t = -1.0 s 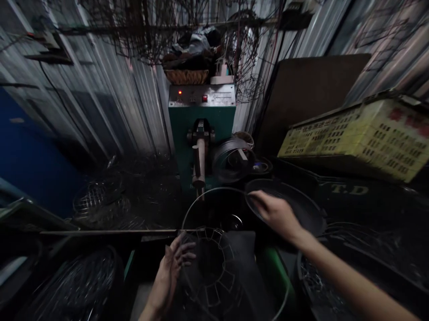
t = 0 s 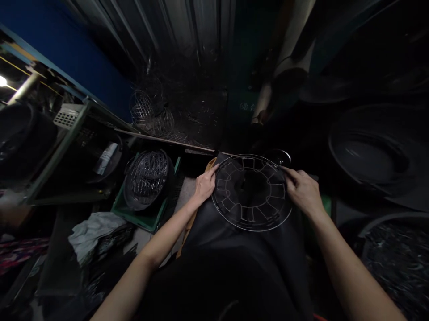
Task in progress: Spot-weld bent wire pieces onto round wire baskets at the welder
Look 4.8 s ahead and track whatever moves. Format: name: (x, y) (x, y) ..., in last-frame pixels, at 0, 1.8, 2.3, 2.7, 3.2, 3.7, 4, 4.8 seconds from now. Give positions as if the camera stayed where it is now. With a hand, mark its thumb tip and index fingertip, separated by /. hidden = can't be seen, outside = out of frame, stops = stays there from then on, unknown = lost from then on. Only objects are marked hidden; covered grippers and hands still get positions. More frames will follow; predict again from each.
round wire grate with parallel bars: hidden hidden (151, 176) (158, 162) (256, 194) (249, 190) stops
left hand: (214, 174)/(220, 164) (155, 181)/(149, 179) (145, 182)/(142, 182) (165, 181)/(163, 178) (218, 187)/(221, 170) (227, 171)/(231, 163) (226, 172)/(230, 164) (225, 174)/(228, 165)

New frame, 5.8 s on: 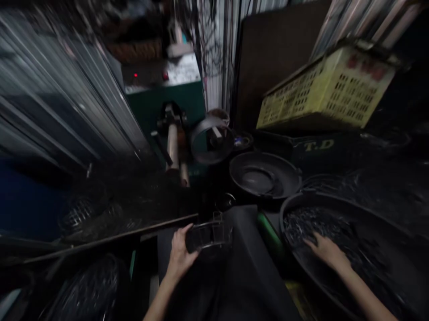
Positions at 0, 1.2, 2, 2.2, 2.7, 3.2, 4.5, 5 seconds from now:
large thin wire ring: (209, 237) (196, 233) (199, 232) (198, 233) (198, 235) (199, 236) (209, 238) (211, 237)
round wire basket frame with loops: (209, 239) (195, 235) (199, 234) (198, 235) (198, 237) (199, 238) (209, 240) (211, 240)
round wire grate with parallel bars: (209, 235) (200, 230) (204, 229) (204, 231) (203, 232) (203, 233) (203, 237) (205, 237)
left hand: (194, 245)/(190, 223) (193, 243)/(180, 221) (197, 245)/(184, 222) (197, 246)/(184, 222) (195, 248)/(183, 225) (196, 250)/(185, 228) (195, 250)/(189, 223) (194, 252)/(190, 224)
right hand: (300, 228)/(302, 226) (332, 269)/(322, 252) (349, 266)/(355, 267) (346, 256)/(349, 252) (409, 272)/(413, 263) (373, 274)/(388, 281) unknown

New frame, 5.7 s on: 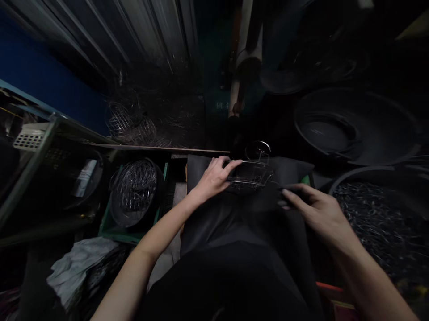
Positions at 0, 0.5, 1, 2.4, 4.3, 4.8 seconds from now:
large thin wire ring: (245, 174) (240, 153) (231, 143) (238, 123) (247, 147) (241, 158)
round wire basket frame with loops: (245, 176) (240, 155) (231, 143) (238, 124) (247, 148) (241, 160)
round wire grate with parallel bars: (245, 171) (240, 150) (231, 140) (238, 121) (247, 144) (242, 156)
small bent wire piece: (280, 190) (248, 154) (239, 143) (236, 128) (244, 146) hidden
left hand: (226, 178)/(241, 160) (223, 160)/(235, 141) (219, 150)/(231, 133) (223, 135)/(229, 118) (231, 156)/(240, 134) (228, 173)/(222, 147)
right hand: (282, 192)/(281, 191) (246, 153)/(250, 156) (239, 143)/(242, 146) (238, 131)/(238, 131) unknown

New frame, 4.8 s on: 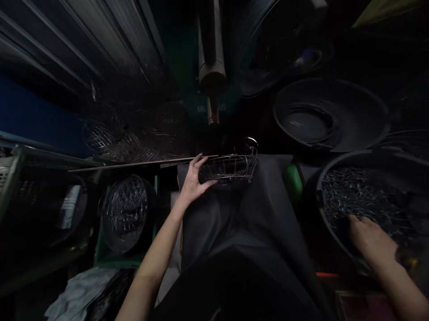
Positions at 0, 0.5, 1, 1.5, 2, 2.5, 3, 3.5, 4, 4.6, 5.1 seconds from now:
large thin wire ring: (228, 169) (234, 170) (233, 174) (226, 164) (218, 154) (219, 145) (218, 138) (218, 135) (215, 134) (218, 144) (230, 173)
round wire basket frame with loops: (228, 170) (234, 171) (233, 176) (226, 164) (218, 155) (220, 146) (218, 139) (218, 136) (215, 134) (218, 145) (230, 175)
round wire grate with parallel bars: (228, 166) (234, 167) (232, 172) (225, 161) (217, 151) (219, 142) (217, 136) (217, 132) (215, 132) (217, 141) (230, 171)
small bent wire piece: hidden hidden (267, 193) (233, 159) (222, 153) (220, 142) (216, 138) (216, 134) (218, 134) hidden hidden
left hand: (217, 185)/(206, 160) (217, 179)/(222, 156) (217, 180)/(225, 161) (212, 170)/(223, 155) (207, 163)/(215, 146) (206, 155)/(213, 138) (204, 150)/(210, 133) (205, 146)/(209, 128) (206, 144)/(207, 129) (207, 154)/(206, 137) (215, 182)/(207, 160)
right hand: (353, 231)/(353, 230) (354, 199)/(364, 194) (273, 194)/(271, 193) (234, 160)/(237, 162) (223, 153)/(226, 155) (220, 142)/(224, 144) (216, 137)/(221, 139) (216, 133)/(221, 134) (218, 137)/(219, 139) (320, 178)/(324, 169) unknown

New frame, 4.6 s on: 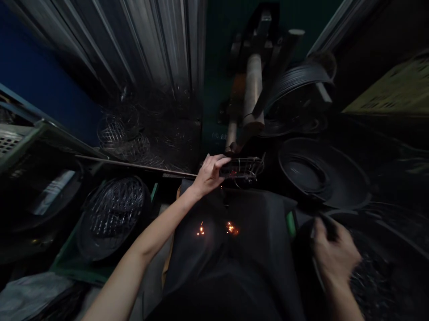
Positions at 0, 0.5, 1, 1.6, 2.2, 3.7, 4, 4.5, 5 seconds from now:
large thin wire ring: (236, 169) (239, 197) (242, 188) (235, 176) (233, 166) (234, 159) (234, 159) (236, 194) (239, 196)
round wire basket frame with loops: (236, 169) (239, 199) (242, 190) (235, 177) (234, 167) (234, 160) (234, 160) (237, 196) (239, 198)
round wire grate with parallel bars: (236, 166) (239, 196) (242, 186) (235, 173) (233, 163) (233, 157) (234, 157) (236, 191) (239, 193)
small bent wire piece: hidden hidden hidden (245, 173) (236, 166) (236, 162) (235, 161) hidden hidden
left hand: (222, 175)/(228, 160) (222, 203)/(220, 180) (218, 194)/(226, 175) (223, 179)/(235, 167) (220, 171)/(230, 159) (221, 164)/(230, 153) (220, 164)/(230, 152) (232, 195)/(247, 177) (221, 200)/(222, 178)

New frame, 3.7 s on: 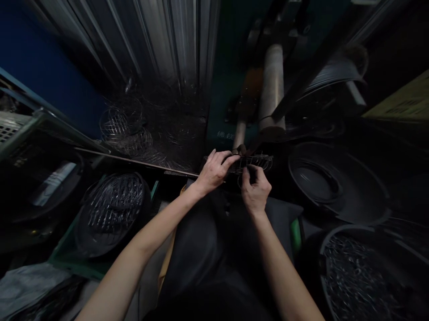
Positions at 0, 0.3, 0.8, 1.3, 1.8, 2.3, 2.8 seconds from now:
large thin wire ring: (241, 164) (242, 164) (242, 203) (244, 204) (243, 192) (239, 183) (241, 174)
round wire basket frame with loops: (241, 165) (242, 165) (242, 205) (244, 206) (243, 193) (239, 184) (241, 175)
round wire grate with parallel bars: (241, 161) (242, 162) (242, 200) (244, 201) (243, 189) (239, 180) (242, 171)
small bent wire piece: hidden hidden hidden hidden (283, 237) (246, 182) (243, 173)
left hand: (227, 168)/(238, 156) (226, 168)/(237, 156) (236, 203)/(256, 185) (224, 207)/(226, 184) (232, 195)/(241, 178) (231, 189)/(240, 174) (232, 180)/(238, 165)
right hand: (246, 170)/(245, 168) (245, 172)/(242, 169) (335, 286)/(342, 293) (349, 290)/(355, 298) (287, 233)/(283, 230) (248, 183)/(247, 185) (245, 175)/(245, 177)

